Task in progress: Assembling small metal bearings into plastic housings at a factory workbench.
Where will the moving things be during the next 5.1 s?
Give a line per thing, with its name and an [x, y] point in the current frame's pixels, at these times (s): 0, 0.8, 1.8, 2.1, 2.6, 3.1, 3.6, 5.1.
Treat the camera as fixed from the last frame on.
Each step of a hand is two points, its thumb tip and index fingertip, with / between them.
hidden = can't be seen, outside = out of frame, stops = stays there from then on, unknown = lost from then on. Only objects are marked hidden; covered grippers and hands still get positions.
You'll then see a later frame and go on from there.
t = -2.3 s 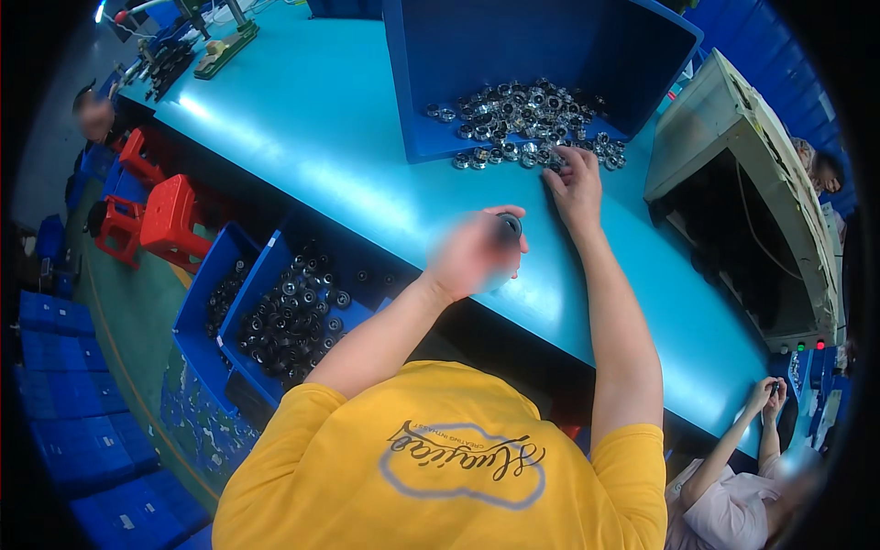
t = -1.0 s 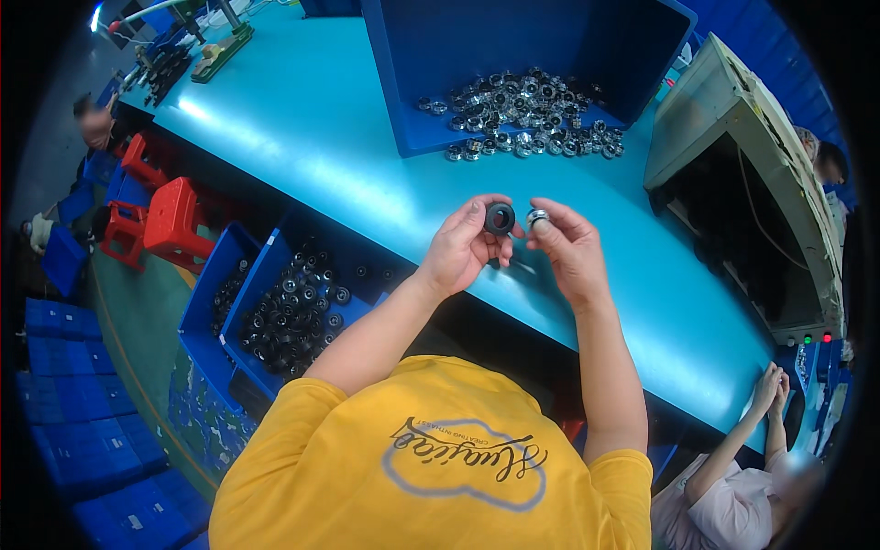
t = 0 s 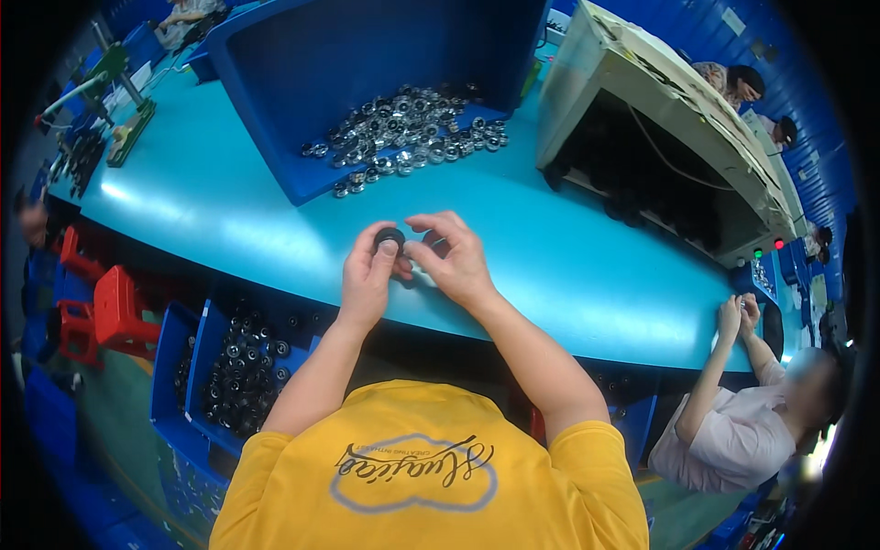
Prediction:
right hand: [411, 245]/[411, 220] [407, 254]/[409, 231] stops

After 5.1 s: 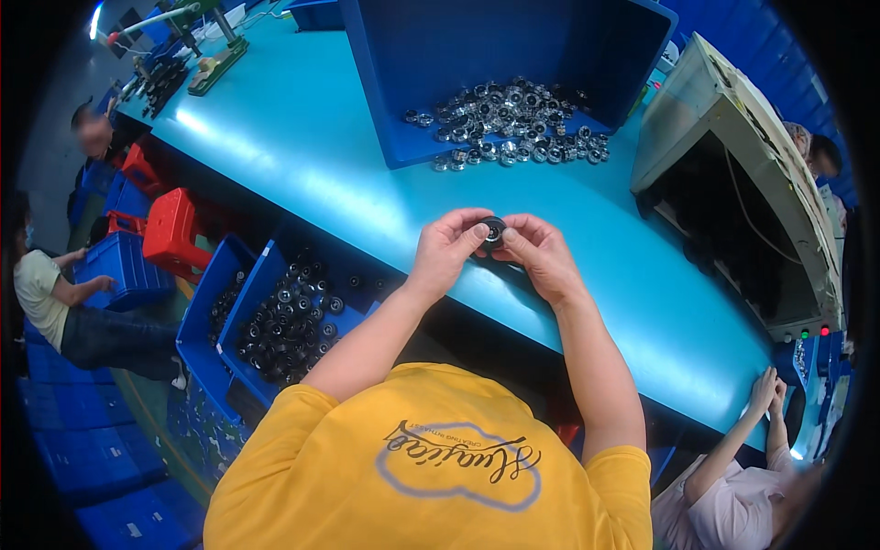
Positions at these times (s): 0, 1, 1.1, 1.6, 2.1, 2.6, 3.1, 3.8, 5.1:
left hand: [485, 229]/[490, 216] [500, 240]/[504, 217] [501, 240]/[506, 216] [502, 245]/[509, 215] [502, 246]/[504, 217] [496, 250]/[502, 219] [503, 252]/[500, 214] [318, 263]/[311, 250] [457, 250]/[458, 248]
right hand: [503, 233]/[498, 224] [517, 224]/[508, 223] [517, 223]/[508, 222] [515, 227]/[509, 221] [515, 225]/[511, 221] [502, 240]/[511, 223] [522, 223]/[512, 218] [666, 170]/[670, 158] [684, 177]/[700, 176]

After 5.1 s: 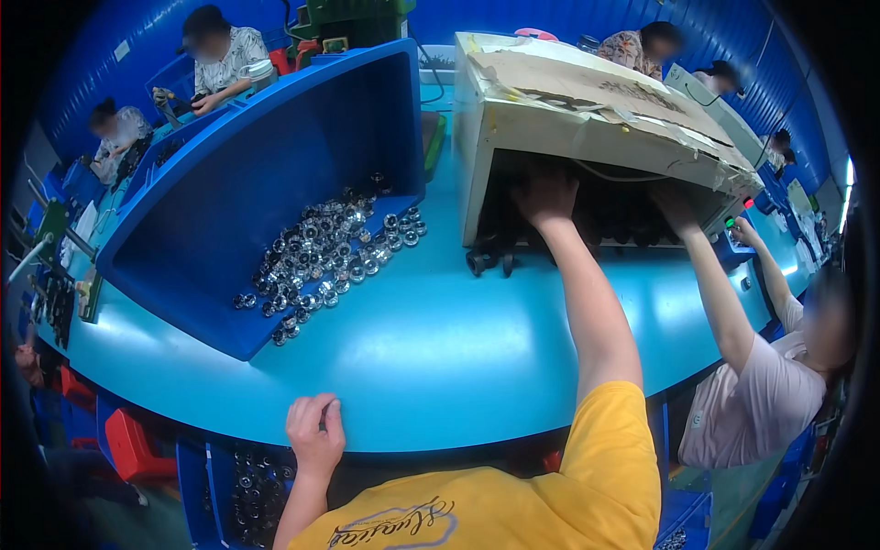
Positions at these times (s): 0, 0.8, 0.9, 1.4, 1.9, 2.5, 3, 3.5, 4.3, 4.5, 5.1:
black rubber ring: hidden [429, 253] [429, 253] [429, 253] [429, 253] [429, 253] [429, 253] [392, 305] [344, 374] [344, 378] [355, 379]
chrome metal bearing: hidden hidden hidden hidden hidden hidden hidden hidden hidden [414, 225] [403, 289]
left hand: [331, 404]/[330, 404] [325, 406]/[326, 404] [327, 408]/[327, 406] [325, 407]/[325, 404] [329, 407]/[329, 406] [328, 404]/[328, 403] [333, 402]/[332, 402] [333, 400]/[332, 399] [328, 366]/[354, 343] [328, 370]/[357, 346] [336, 372]/[364, 347]
right hand: [513, 189]/[531, 174] [481, 131]/[492, 108] [486, 140]/[497, 116] [483, 121]/[490, 103] [493, 134]/[497, 116] [497, 174]/[497, 157] [492, 260]/[490, 250] [443, 271]/[435, 257] [415, 251]/[405, 230] [420, 240]/[412, 221] [403, 295]/[397, 277]

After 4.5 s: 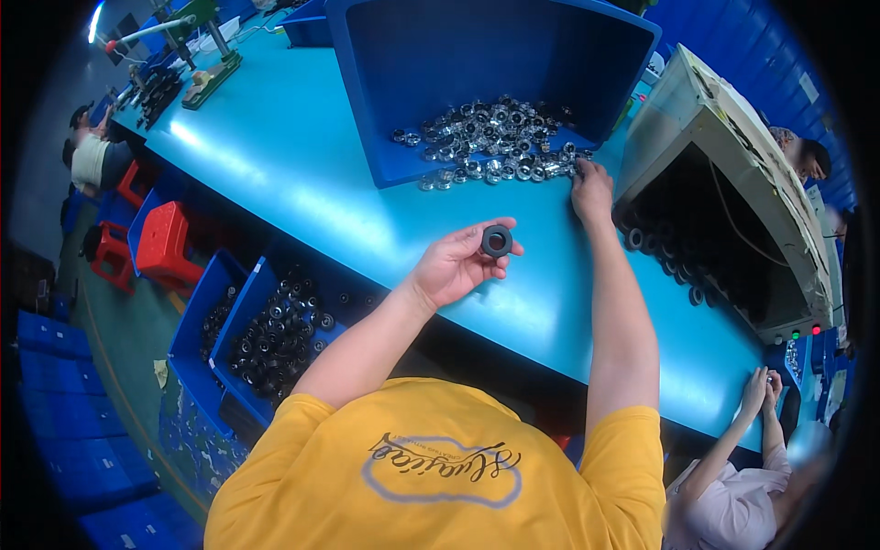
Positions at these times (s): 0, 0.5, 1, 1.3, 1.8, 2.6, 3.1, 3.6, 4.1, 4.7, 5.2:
chrome metal bearing: [579, 166] [564, 205] [551, 225] [543, 230] [527, 243] [528, 242] [513, 248] [512, 247] [522, 244] [508, 252] [494, 251]
left hand: [479, 228]/[511, 224] [487, 232]/[518, 227] [493, 244]/[517, 230] [509, 269]/[505, 222] [505, 266]/[505, 224] [503, 259]/[499, 219] [507, 267]/[506, 231] [503, 264]/[509, 229] [500, 259]/[505, 227] [507, 258]/[514, 233] [496, 254]/[498, 229]
right hand: [578, 181]/[579, 162] [564, 209]/[562, 193] [559, 225]/[546, 209] [553, 231]/[541, 217] [538, 242]/[524, 231] [534, 244]/[524, 228] [514, 261]/[518, 241] [515, 260]/[521, 241] [517, 256]/[525, 235] [506, 265]/[515, 235] [500, 274]/[500, 237]

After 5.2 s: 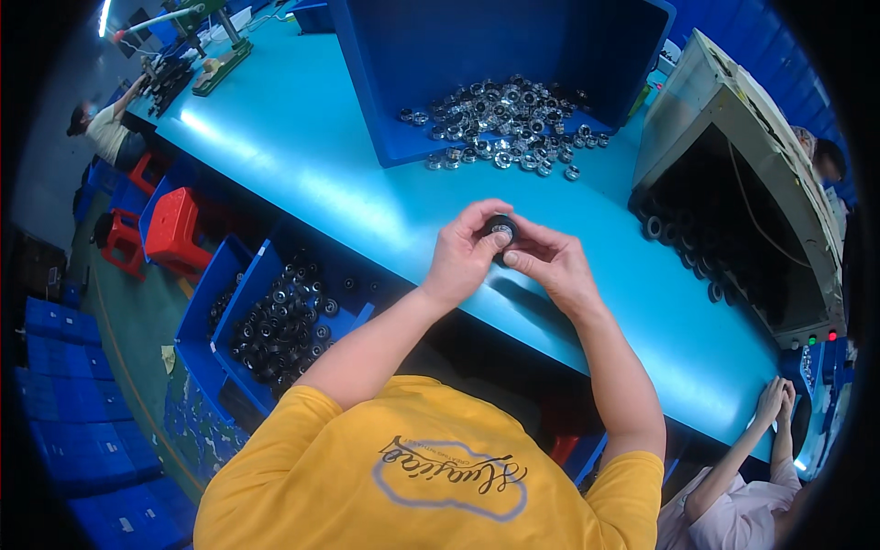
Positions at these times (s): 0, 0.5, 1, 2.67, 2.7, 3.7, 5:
black rubber ring: [500, 231] [506, 231] [501, 230] [455, 242] [431, 245] hidden hidden
chrome metal bearing: [502, 232] [506, 233] [503, 233] [457, 242] [432, 245] hidden hidden
left hand: [505, 236]/[507, 209] [512, 234]/[520, 216] [508, 236]/[511, 217] [491, 264]/[484, 221] [461, 267]/[452, 224] [555, 228]/[564, 216] [556, 203]/[554, 201]
right hand: [508, 257]/[509, 219] [512, 245]/[515, 219] [509, 250]/[512, 220] [547, 236]/[548, 227] [563, 237]/[564, 232] [642, 285]/[631, 279] [646, 241]/[663, 223]

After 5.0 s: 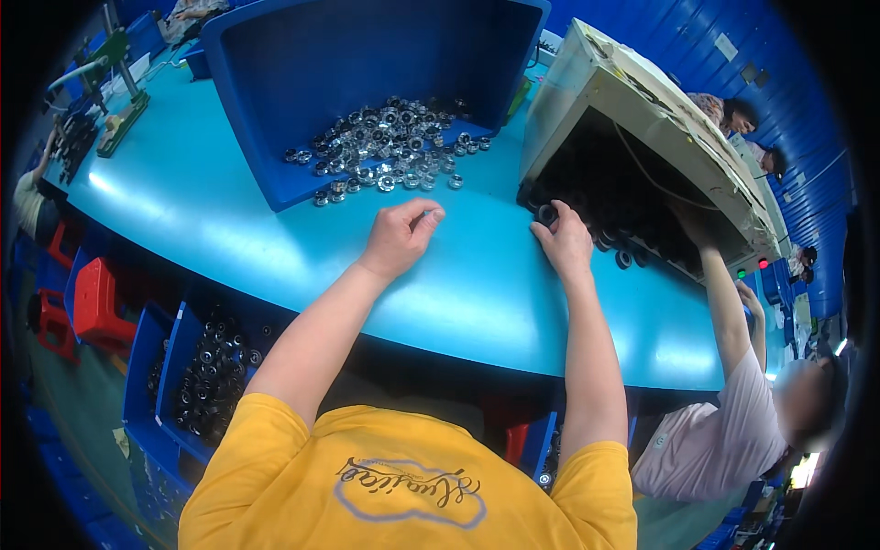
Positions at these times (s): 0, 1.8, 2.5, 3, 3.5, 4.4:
black rubber ring: [547, 214] [430, 202] [429, 214] [429, 212] [434, 214] [425, 204]
chrome metal bearing: [455, 181] [473, 206] [459, 214] [450, 219] [452, 218] [459, 214]
left hand: [441, 215]/[439, 213] [432, 215]/[439, 187] [448, 240]/[442, 203] [449, 236]/[439, 200] [444, 226]/[437, 199] [405, 200]/[438, 188]
right hand: [541, 229]/[555, 209] [464, 215]/[473, 196] [450, 226]/[457, 206] [441, 234]/[447, 211] [442, 233]/[449, 209] [453, 233]/[462, 204]

